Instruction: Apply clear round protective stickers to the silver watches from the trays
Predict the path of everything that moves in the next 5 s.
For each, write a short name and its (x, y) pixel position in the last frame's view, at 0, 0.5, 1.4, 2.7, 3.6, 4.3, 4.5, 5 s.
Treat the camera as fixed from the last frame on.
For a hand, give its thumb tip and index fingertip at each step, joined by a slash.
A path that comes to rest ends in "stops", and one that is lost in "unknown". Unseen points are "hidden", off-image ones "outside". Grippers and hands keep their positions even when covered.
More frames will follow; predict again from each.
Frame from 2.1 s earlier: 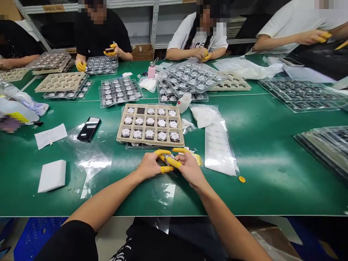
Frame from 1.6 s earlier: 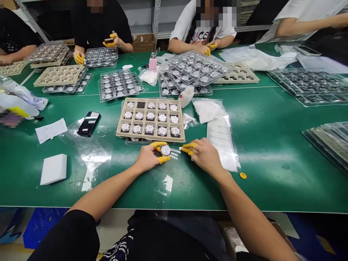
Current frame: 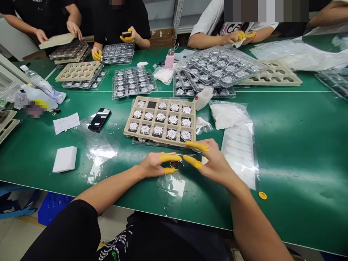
silver watch: (176, 164) (177, 169) (172, 154) (172, 155) (174, 156) (176, 125) (152, 105) (151, 105)
small white wiping cloth: (204, 160) (203, 156) (201, 148) stops
clear sticker strip: hidden hidden hidden (180, 156) hidden (181, 154) (183, 161) (185, 166)
left hand: (175, 169)/(179, 161) (176, 174)/(182, 168) (177, 166)/(175, 149) (177, 165)/(173, 150) (175, 167)/(175, 152) (177, 158)/(177, 152) (178, 161)/(178, 155) (179, 164)/(179, 157)
right hand: (191, 155)/(187, 145) (188, 154)/(186, 155) (174, 154)/(176, 153) (182, 149)/(182, 148) (171, 157)/(176, 160) (172, 123)/(175, 119) (155, 104)/(156, 102) (139, 107)/(143, 104)

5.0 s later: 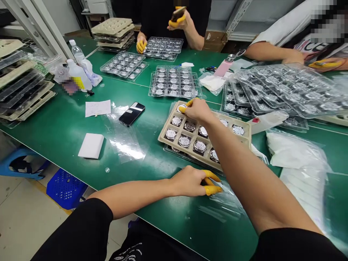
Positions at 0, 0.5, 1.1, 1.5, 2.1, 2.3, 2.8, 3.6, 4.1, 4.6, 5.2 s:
silver watch: (182, 109) (222, 191) (216, 181) (213, 180) (215, 183) (214, 182) (213, 185) (220, 193) (225, 194) (221, 187) (220, 189)
small white wiping cloth: (248, 180) (248, 180) (274, 179) hidden hidden hidden hidden (257, 192) (257, 195) (257, 197) (250, 193)
clear sticker strip: (227, 197) (228, 192) (229, 186) hidden hidden hidden hidden hidden hidden hidden hidden
left hand: (221, 193)/(218, 182) (221, 204)/(222, 178) (215, 193)/(216, 173) (215, 194)/(214, 175) (213, 194)/(215, 176) (214, 195)/(214, 175) (212, 196)/(216, 178) (212, 198)/(222, 188) (219, 201)/(226, 189) (220, 200)/(221, 179) (215, 196)/(221, 181)
right hand: (178, 110)/(184, 107) (222, 193)/(231, 181) (274, 183)/(277, 184) (223, 184)/(215, 183) (221, 183)/(218, 182) (228, 182)/(226, 182) (221, 185)/(218, 185) (261, 191)/(258, 184) (240, 191)/(238, 189) (239, 186)/(241, 188) (239, 188)/(235, 182)

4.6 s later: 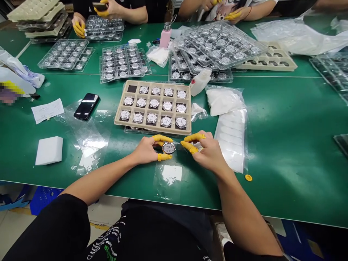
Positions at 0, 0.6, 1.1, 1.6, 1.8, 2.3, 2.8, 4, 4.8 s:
clear sticker strip: hidden hidden (177, 149) (177, 158) (177, 160) (178, 162) (178, 162) hidden hidden
right hand: (184, 143)/(185, 144) (184, 145)/(182, 141) (191, 150)/(191, 153) (170, 144)/(172, 144) (169, 144)/(172, 144) (168, 144)/(171, 144) (168, 144)/(171, 144) (173, 141)/(174, 141) (165, 145)/(170, 149)

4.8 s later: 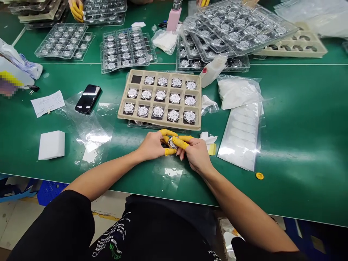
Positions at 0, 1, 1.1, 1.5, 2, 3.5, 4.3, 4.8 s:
silver watch: (149, 80) (149, 80) (149, 80) (149, 80) (149, 80) (154, 45) (209, 20) (238, 6)
silver watch: (173, 143) (174, 143) (173, 143) (174, 144) (149, 76) (140, 46) (192, 20) (222, 5)
beige watch tray: (160, 97) (160, 97) (160, 97) (160, 97) (160, 97) (166, 67) (224, 39) (257, 24)
left hand: (174, 152)/(176, 137) (174, 154)/(177, 140) (175, 154)/(177, 139) (173, 154)/(177, 140) (180, 156)/(180, 142) (178, 154)/(178, 143) stops
right hand: (171, 141)/(175, 144) (168, 149)/(175, 144) (171, 148)/(176, 145) (166, 151)/(174, 144) (144, 79)/(145, 76) (205, 73)/(204, 67) unknown

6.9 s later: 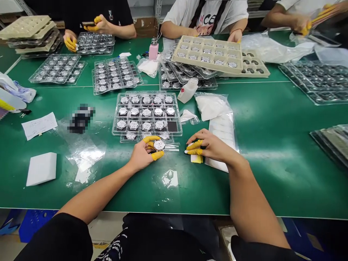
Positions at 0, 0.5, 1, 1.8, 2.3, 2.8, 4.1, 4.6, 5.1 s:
silver watch: (159, 145) (159, 146) (158, 143) (158, 143) (159, 145) (160, 145) (165, 144) stops
small white wiping cloth: (189, 150) (200, 79) (196, 80) (160, 141) hidden hidden hidden hidden hidden
left hand: (163, 155)/(159, 140) (164, 155)/(159, 141) (164, 153)/(159, 138) (163, 154)/(159, 138) (163, 157)/(161, 140) (165, 156)/(163, 140) (172, 154)/(166, 138) stops
right hand: (189, 150)/(186, 152) (203, 80)/(205, 80) (191, 79)/(203, 83) (160, 144)/(159, 143) (164, 143)/(163, 143) (164, 145)/(163, 144) (166, 143)/(167, 141) stops

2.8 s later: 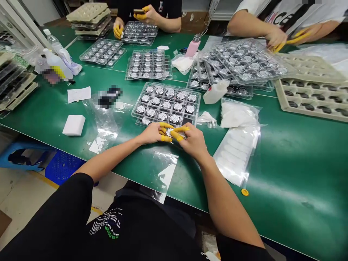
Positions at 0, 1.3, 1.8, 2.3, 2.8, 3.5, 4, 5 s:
silver watch: (170, 133) (175, 133) (174, 132) (176, 132) (175, 134) (179, 138) (179, 145) (176, 134)
left hand: (171, 143)/(174, 130) (179, 143)/(178, 128) (177, 142)/(180, 128) (177, 142)/(180, 129) (176, 142)/(180, 129) (175, 143)/(182, 133) (175, 150)/(184, 142) (176, 143)/(180, 130)
right hand: (174, 133)/(174, 133) (176, 131)/(178, 131) (176, 131)/(178, 135) (177, 133)/(179, 133) (177, 133)/(177, 133) (196, 137)/(192, 129) (190, 140)/(188, 140) (180, 135)/(181, 135)

